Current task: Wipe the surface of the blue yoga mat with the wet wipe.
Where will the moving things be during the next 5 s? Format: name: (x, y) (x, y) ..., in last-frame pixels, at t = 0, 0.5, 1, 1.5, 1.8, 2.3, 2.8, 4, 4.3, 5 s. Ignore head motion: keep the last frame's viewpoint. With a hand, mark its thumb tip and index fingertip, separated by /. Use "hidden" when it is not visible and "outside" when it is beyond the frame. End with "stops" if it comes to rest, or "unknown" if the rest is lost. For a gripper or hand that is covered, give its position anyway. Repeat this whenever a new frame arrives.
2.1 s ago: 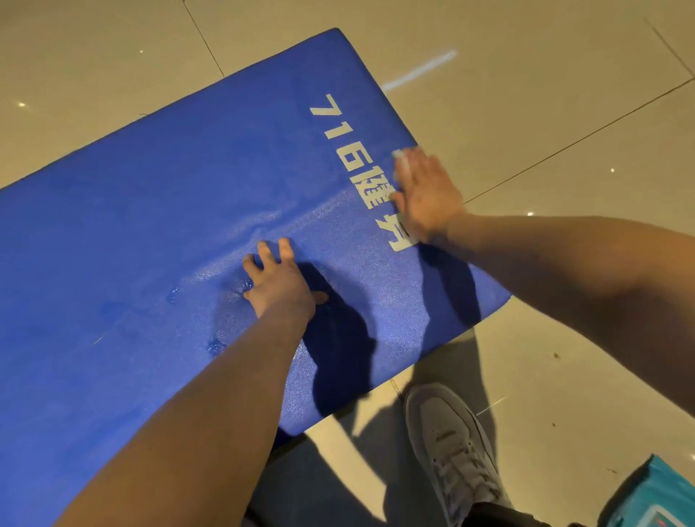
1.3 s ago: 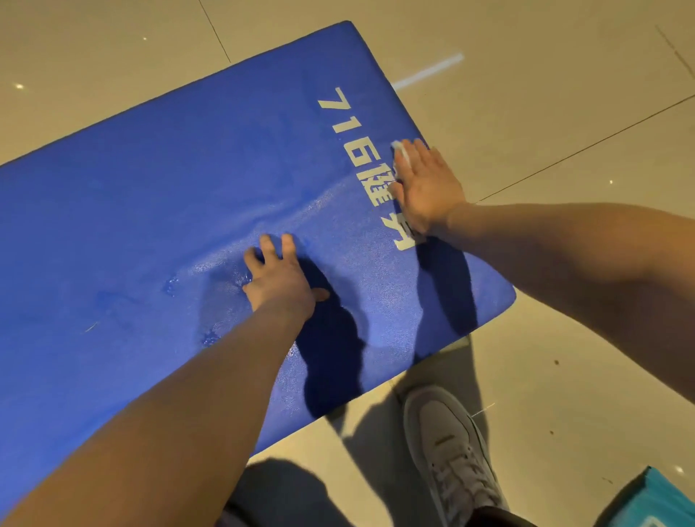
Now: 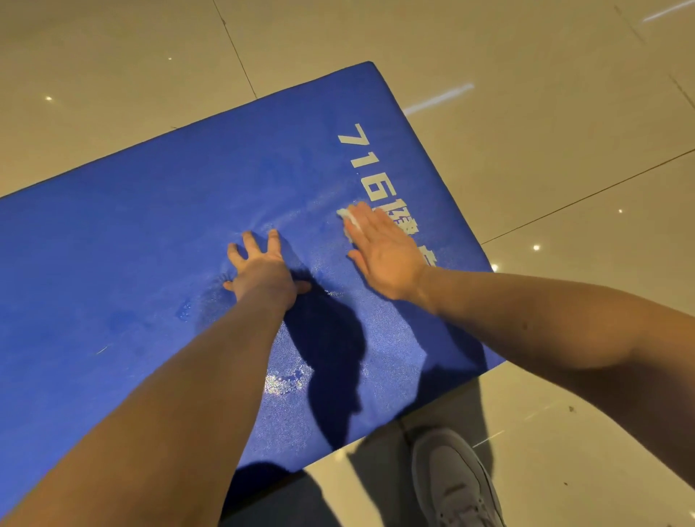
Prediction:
white wet wipe: (347, 216) (346, 204) (418, 155) (383, 165) (418, 140) (325, 189) (307, 182) (353, 120) (337, 123) (351, 113)
left hand: (311, 288)/(273, 230) (309, 287)/(272, 230) (309, 287)/(271, 229) (309, 286)/(273, 229) (305, 252)/(267, 234) (302, 246)/(252, 196) (303, 248)/(252, 195) (304, 249)/(255, 198) stops
right hand: (353, 252)/(351, 217) (343, 243)/(350, 208) (402, 181)/(421, 155) (377, 195)/(380, 164) (399, 163)/(420, 138) (333, 223)/(326, 189) (310, 219)/(312, 183) (336, 150)/(353, 127) (333, 153)/(338, 124) (364, 140)/(351, 114)

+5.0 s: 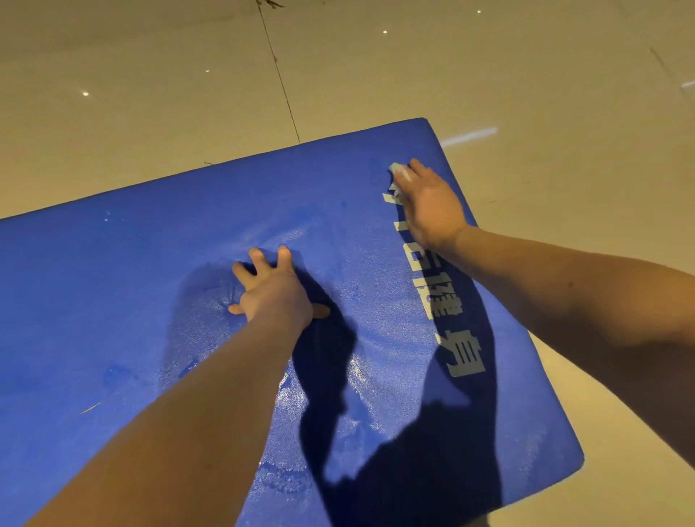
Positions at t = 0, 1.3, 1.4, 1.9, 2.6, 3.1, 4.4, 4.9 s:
white wet wipe: (400, 172) (364, 171) (411, 149) (333, 170) (330, 138) (440, 120) (525, 326) (568, 434)
left hand: (331, 315)/(285, 252) (330, 315)/(284, 251) (331, 316)/(285, 250) (333, 315)/(285, 249) (330, 315)/(282, 248) (329, 314)/(283, 249) (364, 383)/(331, 346) (369, 450)/(338, 399)
right hand: (410, 201)/(399, 172) (357, 208)/(365, 174) (395, 180)/(410, 151) (331, 206)/(337, 171) (325, 167)/(332, 138) (412, 137)/(440, 120) (510, 345)/(532, 321) (559, 457)/(575, 424)

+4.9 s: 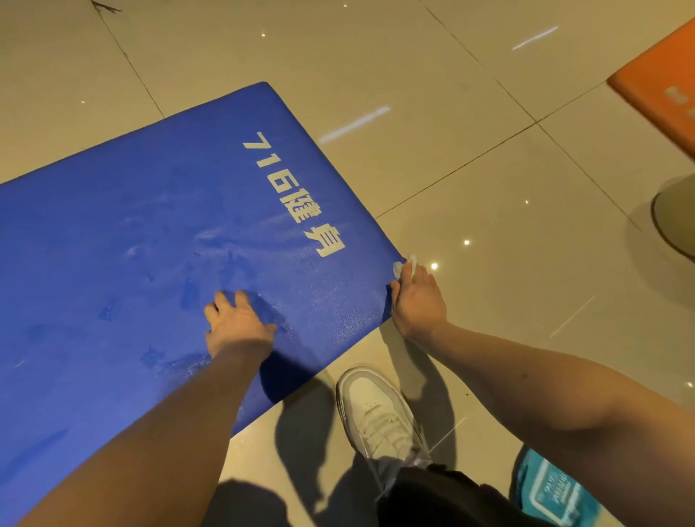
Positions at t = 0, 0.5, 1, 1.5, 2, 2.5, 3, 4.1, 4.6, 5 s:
white wet wipe: (403, 267) (376, 271) (281, 325) (333, 302) (316, 329) (315, 349) (318, 331) (331, 310) (278, 347) (286, 356)
left hand: (270, 321)/(239, 294) (246, 317)/(216, 300) (241, 331)/(199, 303) (239, 384)/(190, 363) (240, 380)/(187, 357) stops
right hand: (397, 281)/(410, 263) (372, 282)/(380, 256) (298, 364)/(287, 327) (332, 339)/(334, 302) (328, 360)/(316, 326) (316, 345)/(308, 329) (329, 345)/(323, 318) (330, 299)/(348, 302) (292, 349)/(279, 338) (304, 355)/(284, 355)

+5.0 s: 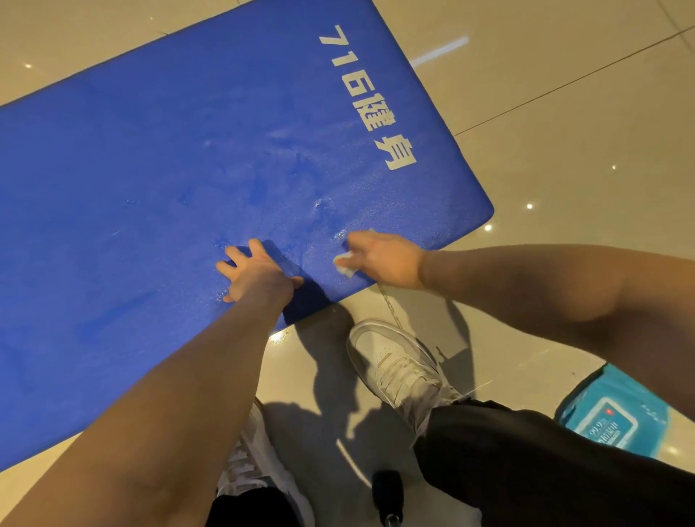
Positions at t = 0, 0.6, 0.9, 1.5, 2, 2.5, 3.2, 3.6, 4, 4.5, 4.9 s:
white wet wipe: (345, 263) (315, 280) (360, 224) (294, 274) (340, 196) (336, 180) (304, 193) (298, 193) (294, 203) (332, 159) (264, 200)
left hand: (304, 280)/(256, 252) (303, 281)/(257, 252) (282, 293)/(236, 243) (285, 291)/(239, 245) (287, 292)/(239, 244) (287, 292)/(240, 243) (286, 293)/(240, 246) (287, 292)/(240, 245) (281, 288)/(234, 242) (257, 247)/(213, 207) (263, 249)/(218, 208)
right hand: (363, 265)/(344, 262) (336, 303)/(330, 301) (368, 222)/(361, 216) (317, 280)/(305, 272) (352, 201)/(347, 195) (349, 184)/(341, 182) (327, 203)/(314, 199) (314, 204)/(305, 193) (303, 210)/(301, 204) (340, 161)/(338, 152) (273, 209)/(269, 210)

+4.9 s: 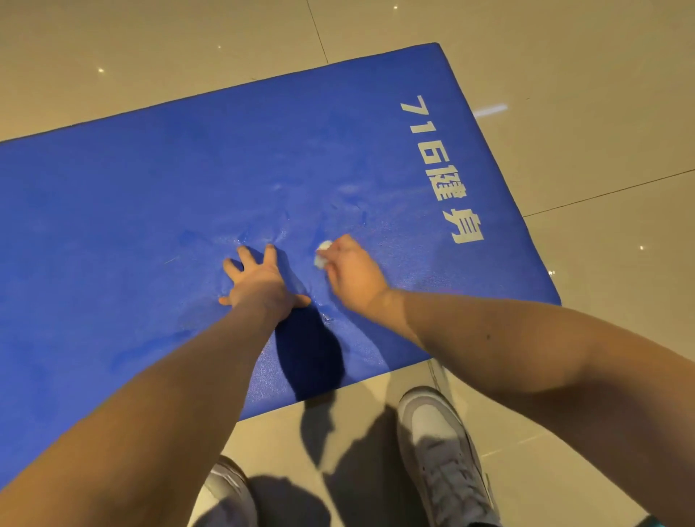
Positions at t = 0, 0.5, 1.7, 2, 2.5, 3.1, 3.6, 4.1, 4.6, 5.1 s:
white wet wipe: (323, 253) (404, 196) (329, 210) (384, 177) (360, 167) (314, 176) (326, 158) (369, 120) (322, 122) (288, 134)
left hand: (313, 303)/(274, 252) (312, 303)/(274, 250) (308, 266)/(275, 216) (310, 267)/(277, 221) (309, 267)/(276, 220) (311, 266)/(277, 221) (307, 223)/(265, 169) stops
right hand: (331, 264)/(326, 263) (407, 213)/(401, 206) (334, 226)/(332, 228) (387, 195)/(386, 182) (369, 182)/(362, 176) (330, 190)/(318, 180) (336, 188)/(327, 176) (375, 138)/(370, 130) (334, 137)/(325, 132) (303, 155)/(294, 150)

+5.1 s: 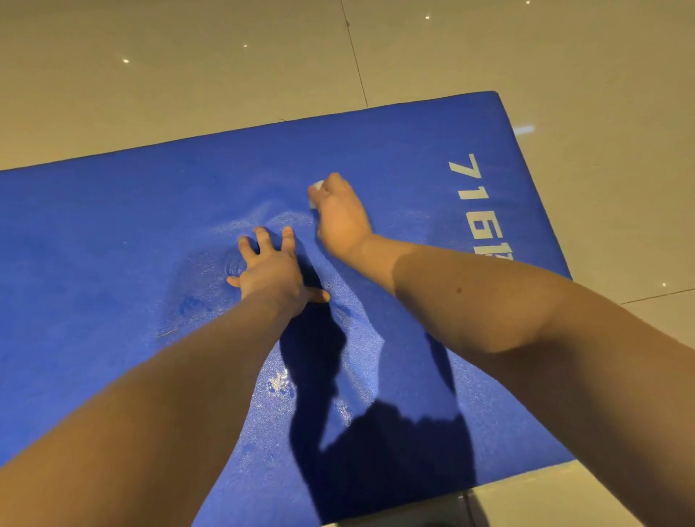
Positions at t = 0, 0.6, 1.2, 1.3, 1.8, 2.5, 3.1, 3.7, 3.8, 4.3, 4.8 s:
white wet wipe: (316, 190) (371, 148) (361, 137) (326, 146) (385, 114) (361, 118) (347, 128) (331, 140) (307, 165) (374, 160) (353, 219)
left hand: (330, 299)/(287, 226) (331, 300)/(286, 225) (332, 300)/(287, 225) (332, 300)/(287, 225) (331, 300)/(287, 224) (331, 301)/(285, 224) (332, 301)/(287, 223) (334, 300)/(287, 224) (333, 300)/(286, 224) (329, 296)/(280, 228) (281, 344)/(244, 291)
right hand: (331, 214)/(321, 207) (370, 167)/(365, 155) (366, 148)/(360, 136) (336, 162)/(326, 151) (391, 120)/(384, 116) (376, 120)/(369, 116) (308, 161)/(298, 151) (331, 166)/(324, 154) (317, 192)/(311, 189) (377, 184)/(373, 163) (368, 234)/(350, 228)

